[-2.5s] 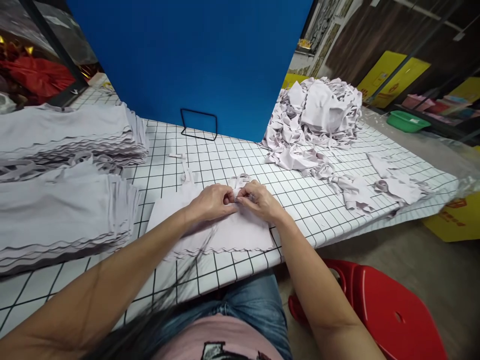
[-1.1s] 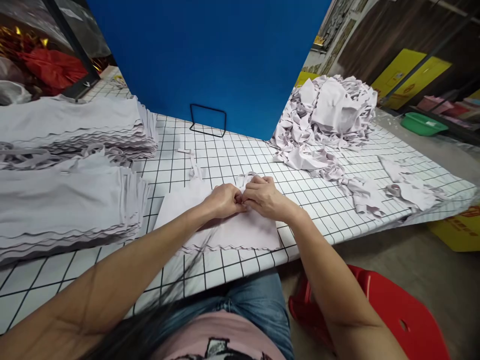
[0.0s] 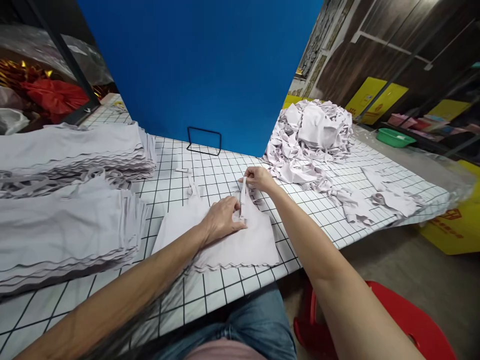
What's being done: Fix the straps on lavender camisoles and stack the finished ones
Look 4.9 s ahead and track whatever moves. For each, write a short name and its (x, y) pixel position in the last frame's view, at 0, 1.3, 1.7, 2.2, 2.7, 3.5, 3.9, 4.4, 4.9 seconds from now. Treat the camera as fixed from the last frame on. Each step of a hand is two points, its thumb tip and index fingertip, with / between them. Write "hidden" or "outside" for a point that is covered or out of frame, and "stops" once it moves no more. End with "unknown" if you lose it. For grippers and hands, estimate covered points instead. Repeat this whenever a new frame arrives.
lavender camisole with scalloped hem: (221, 240) (208, 241) (208, 242) (212, 244) (209, 246) (210, 245) (212, 242) (211, 244) (212, 246)
left hand: (246, 225)/(240, 212) (208, 224)/(209, 206) (208, 225)/(209, 208) (206, 225)/(209, 205) (207, 225)/(208, 200) (211, 227)/(209, 200) (209, 226)/(212, 205) (209, 226)/(208, 207) (208, 225)/(208, 202)
right hand: (239, 181)/(247, 181) (188, 200)/(196, 195) (183, 167)/(190, 174) (214, 240)/(204, 238) (203, 230)/(210, 230) (205, 200)/(212, 210) (191, 204)/(196, 203) (218, 221)/(216, 232) (229, 223)/(226, 228)

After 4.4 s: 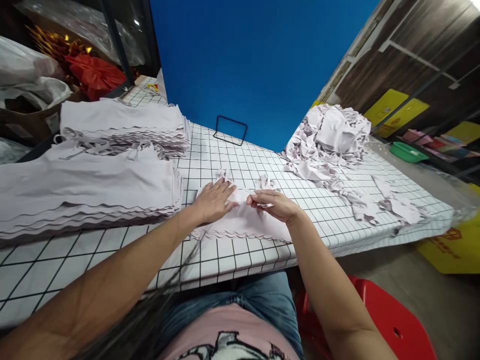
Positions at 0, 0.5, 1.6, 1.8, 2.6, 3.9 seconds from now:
left hand: (238, 203)/(235, 188) (236, 202)/(236, 183) (237, 200)/(234, 175) (232, 186)/(229, 175) (229, 186)/(232, 189) (229, 198)/(226, 201)
right hand: (252, 196)/(248, 206) (263, 198)/(258, 203) (252, 195)/(248, 200) (247, 183)/(243, 188) (231, 180)/(227, 177) (230, 193)/(229, 194)

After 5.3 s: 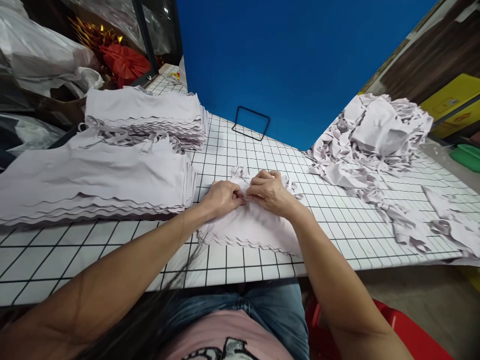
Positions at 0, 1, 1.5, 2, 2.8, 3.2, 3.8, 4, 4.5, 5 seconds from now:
lavender camisole with scalloped hem: (249, 224) (252, 219) (260, 219) (267, 222) stops
lavender camisole with scalloped hem: (341, 176) (341, 176) (341, 176) (337, 175) (336, 233) (343, 252) (332, 252) (323, 249) (329, 273) (292, 264)
left hand: (245, 201)/(241, 203) (251, 208)/(256, 194) (252, 208)/(259, 194) (249, 209)/(257, 195) (326, 219)/(323, 216) (346, 228)/(332, 222) (339, 200)/(341, 206) (312, 181)/(318, 185) (315, 275)/(303, 272) (296, 221)/(300, 225)
right hand: (248, 195)/(249, 201) (239, 161)/(241, 162) (234, 170)/(232, 169) (335, 184)/(331, 185) (373, 252)/(371, 260) (380, 277)/(379, 271) (402, 266)/(393, 266) (420, 269)/(399, 267) (432, 250)/(398, 244) (369, 292)/(345, 268)

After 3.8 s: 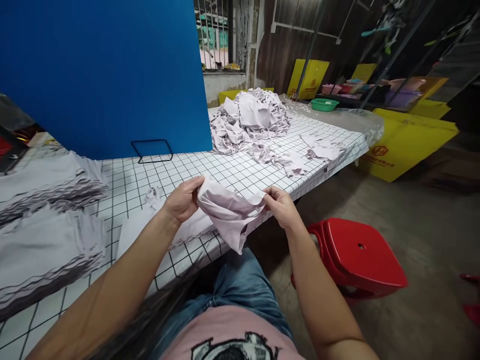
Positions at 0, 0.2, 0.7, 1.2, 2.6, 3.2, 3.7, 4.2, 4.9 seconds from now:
lavender camisole with scalloped hem: (231, 211) (215, 214) (211, 226) (180, 238) (158, 240) (193, 252) (197, 231) (195, 217) (170, 182)
left hand: (205, 177)/(207, 180) (179, 174)/(184, 175) (180, 233)/(186, 237) (157, 208)/(172, 209) (149, 177)/(135, 186) (182, 231)/(179, 241) (150, 213)/(153, 216) (133, 208)/(135, 202) (119, 170)/(123, 166)
right hand: (261, 193)/(262, 196) (247, 190)/(246, 196) (238, 178)/(234, 184) (209, 221)/(210, 217) (191, 249)/(202, 250) (205, 239)/(203, 226) (256, 209)/(255, 202) (241, 207)/(242, 206) (219, 145)/(217, 134)

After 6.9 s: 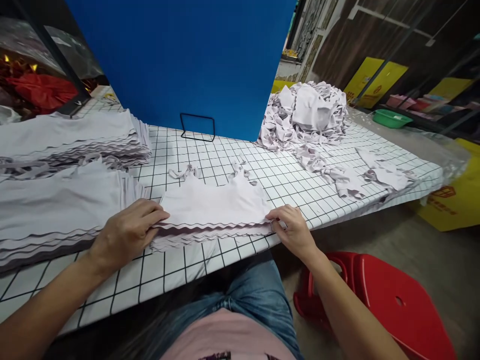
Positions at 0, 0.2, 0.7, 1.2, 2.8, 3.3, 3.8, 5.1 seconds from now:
lavender camisole with scalloped hem: (216, 205) (218, 209) (215, 211) (214, 212) (210, 208) (207, 208) stops
left hand: (155, 220)/(171, 220) (156, 228)/(173, 227) (154, 230)/(169, 229) (174, 240)/(187, 231) (251, 214)/(257, 198) (252, 214)/(257, 198) (250, 213)/(255, 199) (252, 213)/(259, 196)
right hand: (277, 220)/(268, 221) (278, 225)/(267, 225) (272, 229)/(264, 228) (268, 233)/(261, 228) (232, 168)/(238, 168) (241, 134)/(236, 136) (253, 196)/(257, 203) (269, 246)/(263, 247)

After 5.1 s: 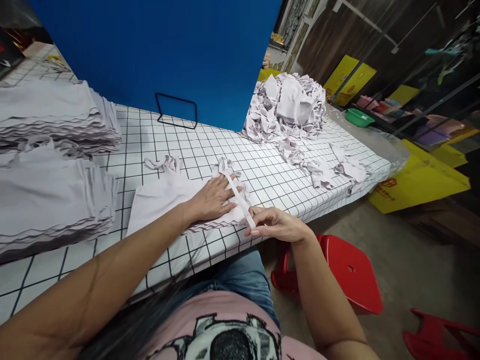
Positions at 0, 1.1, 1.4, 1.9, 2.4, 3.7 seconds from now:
lavender camisole with scalloped hem: (187, 202) (197, 203) (197, 203) (197, 205) stops
left hand: (236, 204)/(242, 188) (226, 181)/(228, 181) (224, 179)/(224, 182) (220, 185)/(218, 184) (220, 190)/(216, 192) (219, 192)/(216, 195)
right hand: (252, 236)/(247, 236) (230, 177)/(228, 175) (233, 173)/(232, 171) (226, 178)/(226, 180) (220, 184)/(219, 185) (220, 188)/(221, 190)

